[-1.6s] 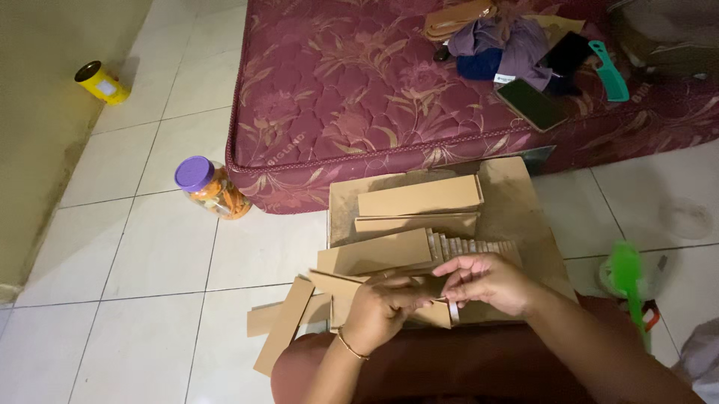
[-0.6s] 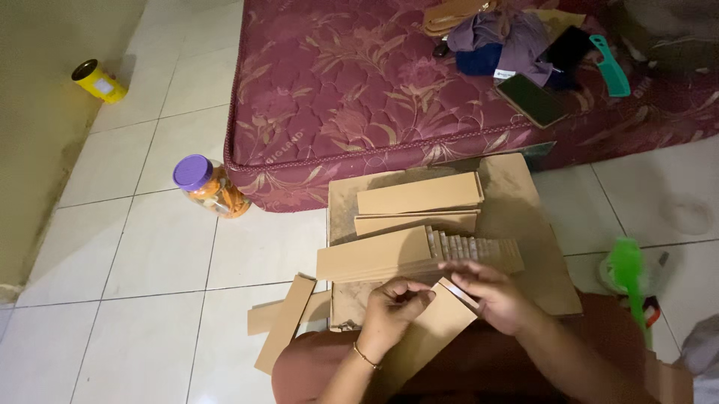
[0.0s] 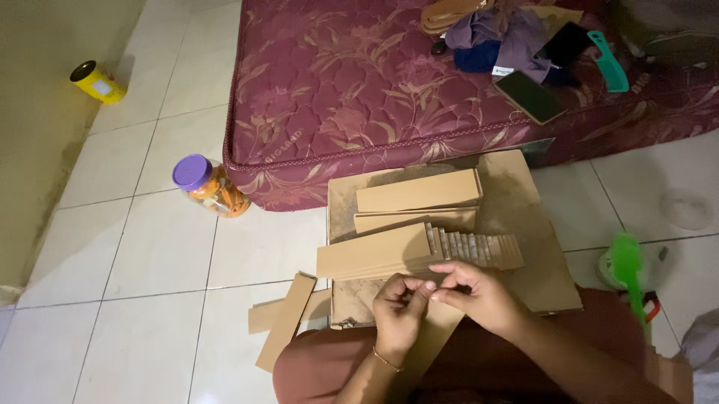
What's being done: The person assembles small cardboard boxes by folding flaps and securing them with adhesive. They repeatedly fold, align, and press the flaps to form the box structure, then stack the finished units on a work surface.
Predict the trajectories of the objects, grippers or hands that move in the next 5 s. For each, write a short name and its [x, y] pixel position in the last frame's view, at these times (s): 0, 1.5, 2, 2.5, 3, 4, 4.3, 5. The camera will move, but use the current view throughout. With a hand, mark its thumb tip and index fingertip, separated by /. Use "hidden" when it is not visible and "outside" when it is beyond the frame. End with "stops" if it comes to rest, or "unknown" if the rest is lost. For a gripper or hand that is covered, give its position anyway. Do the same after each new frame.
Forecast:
flat brown cardboard sleeve: [425, 340] [228, 313] stops
flat brown cardboard sleeve: [374, 249] [386, 276] [426, 324] [429, 329] [368, 310] [229, 335] stops
flat brown cardboard sleeve: hidden [378, 245] [378, 245] [378, 245] [378, 245] [429, 313] [435, 333] [431, 335]
left hand: [428, 286]/[427, 288] [426, 290]/[409, 236] [430, 289]/[430, 282] [429, 280]/[427, 286] [383, 264]/[385, 258] [420, 286]/[420, 277] [428, 303]/[428, 299] [426, 295]/[423, 300]
right hand: [439, 296]/[437, 284] [459, 289]/[467, 258] [462, 273]/[450, 260] [442, 295]/[439, 270] [460, 298]/[456, 278] [458, 300]/[466, 265] [471, 286]/[457, 275] [446, 314]/[444, 292]

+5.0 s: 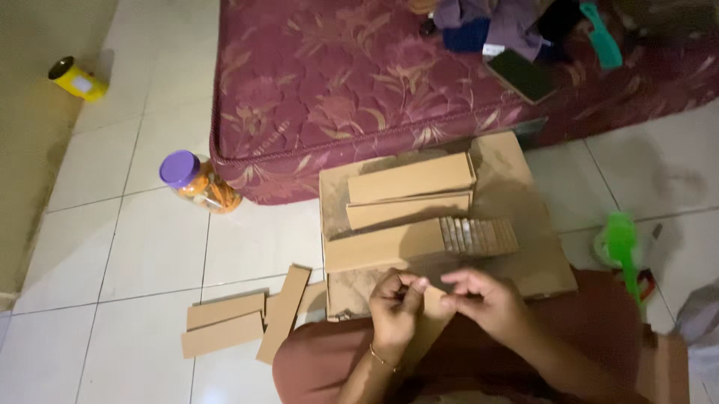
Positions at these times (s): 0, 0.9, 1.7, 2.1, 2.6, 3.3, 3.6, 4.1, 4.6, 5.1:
flat brown cardboard sleeve: [427, 323] [282, 322] stops
flat brown cardboard sleeve: [384, 245] [384, 243] [432, 311] [434, 322] [430, 322] [296, 333] stops
flat brown cardboard sleeve: hidden hidden [390, 243] [390, 243] [390, 243] [390, 243] [390, 248] [431, 313] [419, 331] [430, 323]
left hand: [424, 281]/[422, 286] [404, 265]/[401, 251] [432, 275]/[431, 268] [435, 289]/[432, 285] [428, 276]/[426, 282] [367, 249]/[367, 222] [417, 259]/[419, 214] [430, 274]/[428, 269] [434, 289]/[432, 287] [424, 274]/[426, 281]
right hand: [446, 298]/[443, 277] [466, 296]/[460, 279] [466, 283]/[472, 253] [458, 279]/[449, 268] [449, 298]/[445, 274] [468, 303]/[463, 286] [472, 295]/[471, 275] [463, 290]/[469, 254] [453, 293]/[446, 278] [453, 296]/[450, 281]

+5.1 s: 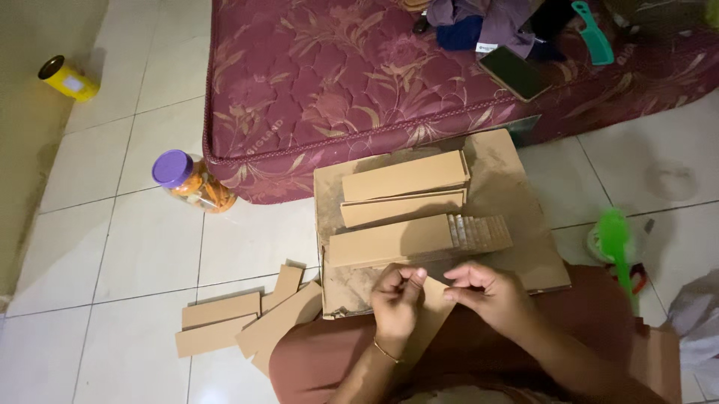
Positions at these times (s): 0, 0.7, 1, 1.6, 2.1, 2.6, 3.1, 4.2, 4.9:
flat brown cardboard sleeve: [425, 322] [281, 288] stops
flat brown cardboard sleeve: [390, 240] [390, 240] [390, 244] [434, 313] [436, 317] [388, 309] [287, 324] stops
flat brown cardboard sleeve: hidden hidden hidden [399, 237] [399, 237] [399, 237] [397, 238] [399, 313] [405, 328]
left hand: [421, 273]/[423, 280] [368, 246]/[351, 223] [427, 257]/[420, 207] [437, 281]/[436, 275] [437, 270]/[436, 276] [408, 261]/[403, 269] [435, 255]/[427, 210] [438, 288]/[437, 278] [437, 294]/[434, 288]
right hand: [450, 294]/[448, 279] [463, 295]/[457, 279] [471, 286]/[471, 267] [475, 268]/[465, 255] [449, 291]/[450, 269] [461, 296]/[460, 278] [464, 301]/[460, 282] [459, 275]/[455, 257] [457, 299]/[450, 282]

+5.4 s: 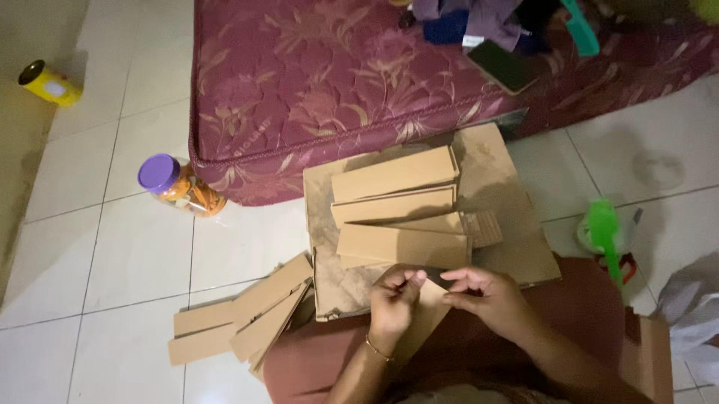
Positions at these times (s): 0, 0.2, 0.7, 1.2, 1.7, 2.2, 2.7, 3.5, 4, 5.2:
flat brown cardboard sleeve: [419, 323] [415, 311] [280, 327] [280, 327] [280, 327] [280, 327] [280, 327] [280, 327] hidden hidden
flat brown cardboard sleeve: [402, 246] [402, 246] [404, 247] [410, 305] [397, 315] [397, 329] [410, 332] [276, 298] stops
flat brown cardboard sleeve: hidden hidden hidden [403, 238] [403, 238] [403, 238] [403, 238] [403, 238] [412, 270] [413, 319]
left hand: [419, 268]/[423, 273] [417, 269]/[419, 275] [410, 263]/[429, 236] [442, 276]/[437, 260] [438, 292]/[428, 282] [432, 302]/[430, 294] [431, 297]/[430, 293] [370, 247]/[352, 222] [442, 276]/[429, 237] [408, 276]/[408, 284]
right hand: [451, 295]/[447, 275] [447, 293]/[445, 277] [466, 295]/[459, 281] [463, 287]/[466, 260] [449, 274]/[446, 259] [455, 288]/[450, 264] [445, 299]/[443, 284] [471, 294]/[462, 280] [471, 281]/[487, 251] [439, 298]/[434, 276]

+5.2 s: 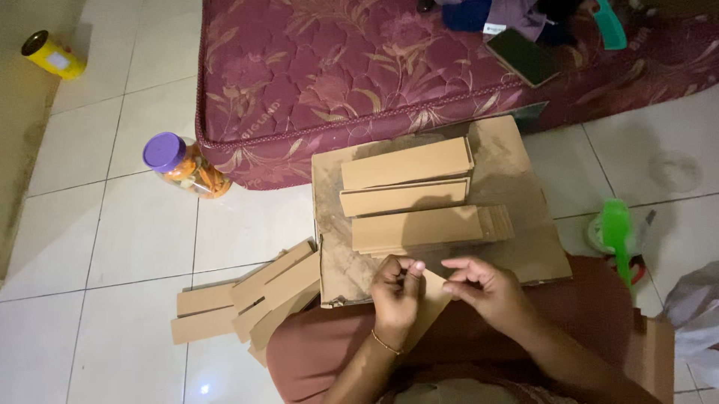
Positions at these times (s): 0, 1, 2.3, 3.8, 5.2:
flat brown cardboard sleeve: [422, 309] [235, 299] stops
flat brown cardboard sleeve: [415, 228] [429, 257] [422, 303] [289, 301] [289, 301]
thin stack of cardboard sleeves: [404, 198] [404, 198] [404, 198] [404, 198] [424, 231]
left hand: [419, 265]/[418, 274] [460, 275]/[446, 225] [424, 258]/[421, 265] [468, 246]/[470, 226] [465, 250]/[461, 235]
right hand: [449, 289]/[445, 267] [487, 275]/[506, 249] [452, 287]/[451, 267] [497, 248]/[491, 218] [497, 247]/[487, 220]

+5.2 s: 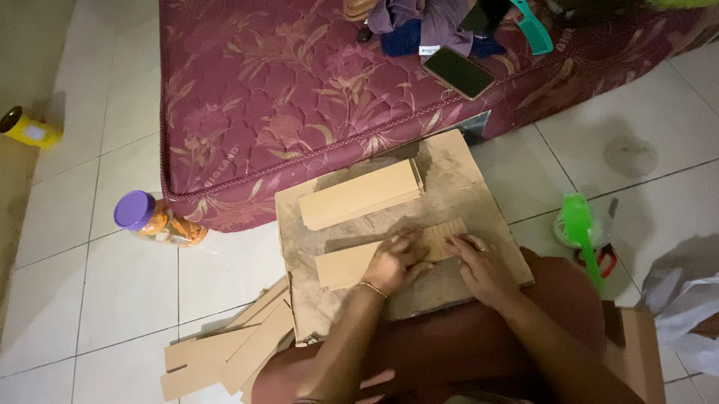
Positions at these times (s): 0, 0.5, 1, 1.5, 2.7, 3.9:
thin stack of cardboard sleeves: [379, 259] [390, 246] stops
stack of cardboard sleeves: [359, 192] [359, 192] [352, 201] [372, 263] [359, 263] [362, 278]
left hand: [431, 269]/[427, 254] [428, 214]/[406, 173] [391, 210]/[391, 161] [405, 269]/[416, 252] [397, 276]/[406, 255] [407, 284]/[420, 269]

